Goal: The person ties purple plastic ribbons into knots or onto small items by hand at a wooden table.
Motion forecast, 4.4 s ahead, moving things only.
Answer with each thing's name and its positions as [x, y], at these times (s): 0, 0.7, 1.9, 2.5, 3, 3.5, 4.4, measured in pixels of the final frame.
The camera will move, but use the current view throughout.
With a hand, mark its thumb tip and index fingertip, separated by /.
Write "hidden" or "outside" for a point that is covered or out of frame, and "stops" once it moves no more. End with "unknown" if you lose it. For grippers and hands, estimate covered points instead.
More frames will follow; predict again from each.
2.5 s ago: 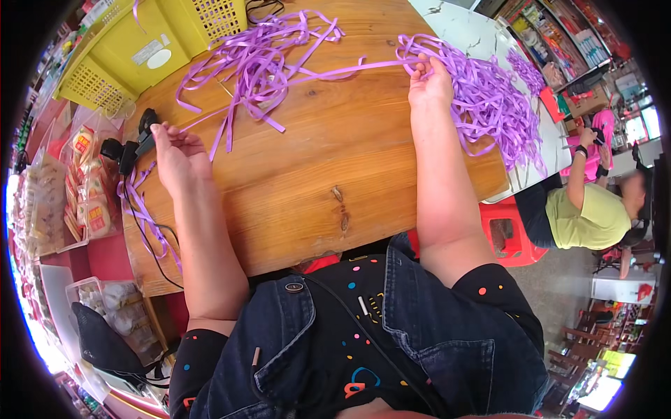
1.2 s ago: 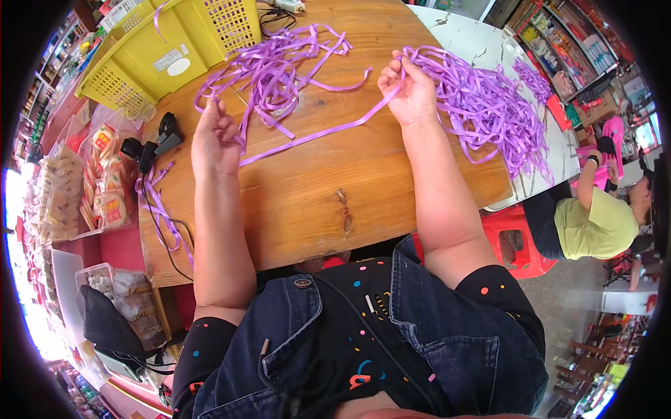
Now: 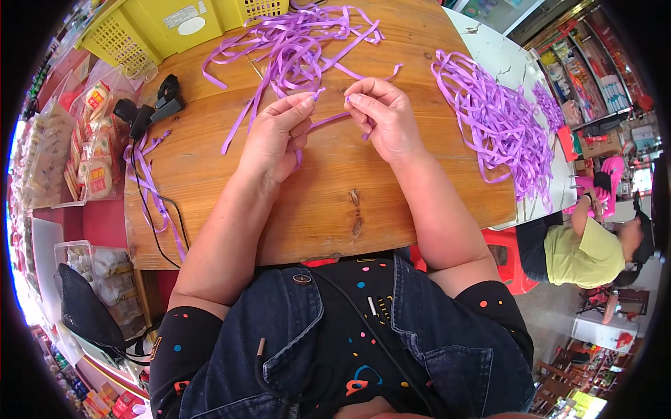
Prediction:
left hand: [309, 99]/[313, 96] [315, 99]/[318, 98] [326, 110]/[329, 110] [326, 108]/[328, 108] [325, 110]/[327, 108] [326, 112]/[327, 113] [329, 111]/[332, 113]
right hand: [355, 96]/[351, 93] [347, 98]/[344, 95] [338, 112]/[334, 107] [339, 109]/[336, 103] [339, 111]/[336, 105] stops

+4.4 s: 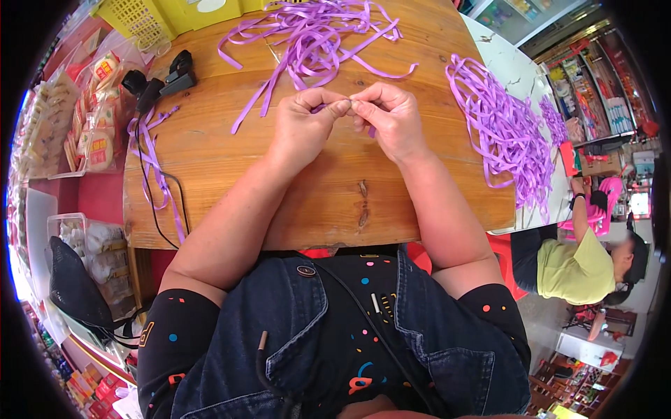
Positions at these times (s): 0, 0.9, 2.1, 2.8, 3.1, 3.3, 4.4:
purple ribbon: [341, 104] [347, 94] [348, 98] [347, 96] [347, 98] [282, 142] [347, 96]
left hand: [346, 100]/[348, 103] [350, 95]/[351, 100] [341, 93]/[350, 110] [343, 96]/[349, 115] [343, 97]/[348, 116] [343, 99]/[344, 116] [330, 82]/[346, 109]
right hand: [356, 101]/[354, 100] [360, 91]/[355, 87] [355, 99]/[350, 97] [356, 98]/[353, 97] [353, 100]/[351, 101] [352, 99]/[351, 100] [379, 83]/[369, 79]

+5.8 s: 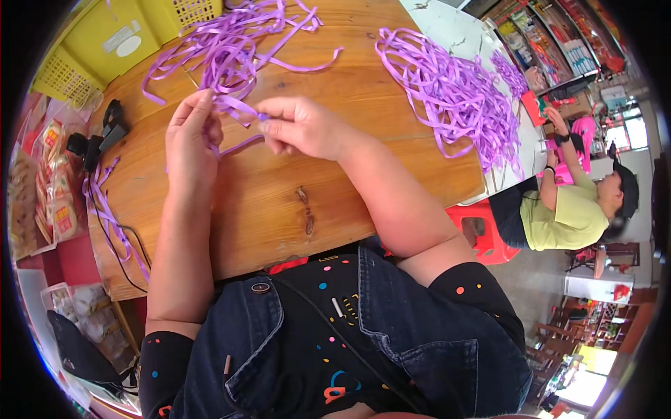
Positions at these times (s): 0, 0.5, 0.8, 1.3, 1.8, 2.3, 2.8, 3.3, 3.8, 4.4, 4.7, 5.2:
purple ribbon: [239, 109] [229, 91] [224, 92] [224, 92] hidden hidden hidden hidden hidden hidden hidden hidden
purple ribbon: hidden hidden hidden [261, 63] [295, 58] [271, 96] [266, 110] [230, 93] [255, 66] [270, 90] [275, 113] [254, 118]
left hand: [207, 95]/[213, 95] [235, 106]/[241, 101] [270, 122]/[274, 121] [303, 140]/[302, 141] [277, 110]/[281, 120] [261, 102]/[278, 104] [255, 101]/[263, 101] [138, 98]/[146, 100] [135, 102]/[142, 106] [257, 100]/[266, 95] [263, 110]/[263, 120] [244, 101]/[253, 103]
right hand: [259, 129]/[244, 118] [331, 64]/[330, 48] [323, 70]/[325, 54] [268, 77]/[268, 70] [356, 53]/[351, 51] [301, 91]/[297, 94] [281, 114]/[283, 117] [292, 93]/[288, 99] [365, 52]/[358, 54] [268, 97]/[261, 94] [284, 83]/[278, 83] [254, 131]/[250, 133]

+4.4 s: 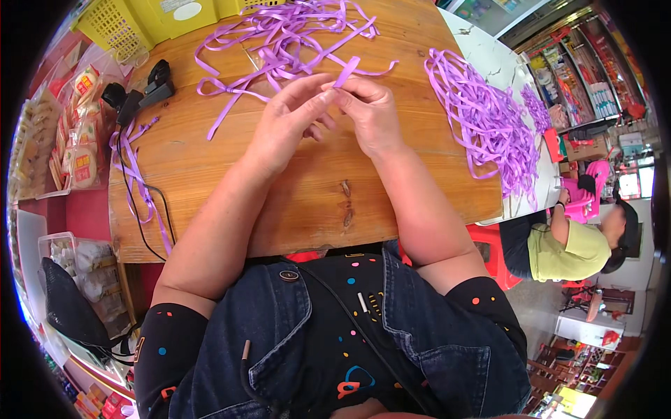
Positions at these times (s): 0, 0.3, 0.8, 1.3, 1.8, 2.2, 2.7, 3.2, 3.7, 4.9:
purple ribbon: [338, 84] [336, 107] [317, 107] [322, 120] [322, 127] [322, 125] [320, 122] [318, 127] [317, 129] [315, 107]
left hand: [326, 90]/[331, 88] [326, 101]/[322, 111] [313, 88]/[319, 92] [316, 95]/[323, 102] [323, 100]/[325, 106] [325, 102]/[326, 109] [323, 96]/[322, 105] [326, 101]/[323, 109] [326, 106]/[325, 111] [324, 110]/[319, 109]
right hand: [335, 90]/[328, 86] [350, 81]/[344, 80] [313, 119]/[307, 120] [336, 95]/[325, 87] [334, 108]/[326, 96] [334, 104]/[333, 103] [344, 92]/[339, 90] [336, 100]/[331, 99] [336, 101]/[334, 105] [332, 100]/[332, 97]

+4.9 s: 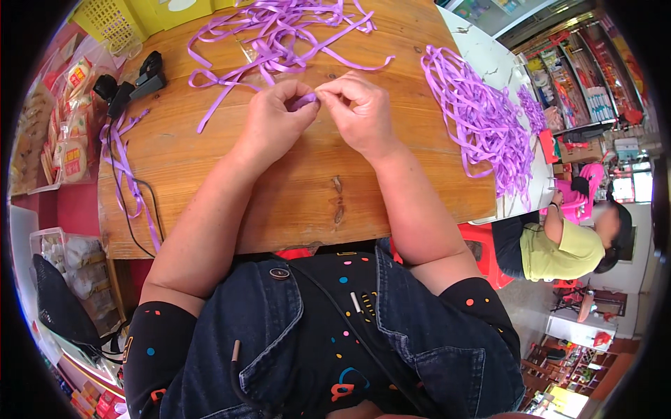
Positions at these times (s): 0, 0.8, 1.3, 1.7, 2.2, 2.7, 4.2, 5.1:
purple ribbon: [306, 101] [309, 94] [309, 95] [310, 91] [302, 89] [304, 85] [298, 88] [300, 91]
left hand: [314, 103]/[310, 103] [313, 94]/[316, 94] [317, 95]/[319, 92] [316, 93]/[318, 93] [312, 88]/[309, 94] [311, 85]/[310, 93] [305, 91]/[309, 89] [306, 92]/[309, 91]

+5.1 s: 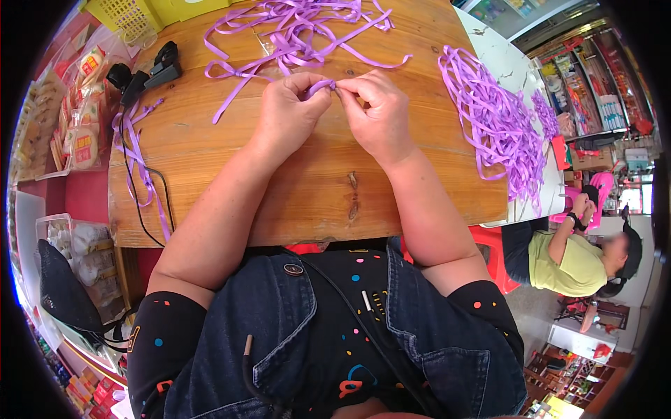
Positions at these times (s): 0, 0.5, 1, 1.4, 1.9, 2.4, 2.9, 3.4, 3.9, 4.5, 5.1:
purple ribbon: [321, 86] [323, 88] [332, 86] [337, 84] [332, 87] [332, 87] [315, 121] [315, 120] [318, 119] [311, 97] [321, 92]
right hand: [343, 88]/[343, 83] [345, 88]/[344, 87] [344, 87]/[344, 85] [350, 86]/[350, 84] [346, 88]/[347, 85] [345, 89]/[347, 87] [347, 90]/[349, 88] [365, 80]/[367, 81] [346, 87]/[343, 81] [344, 90]/[343, 88] [351, 86]/[346, 81]

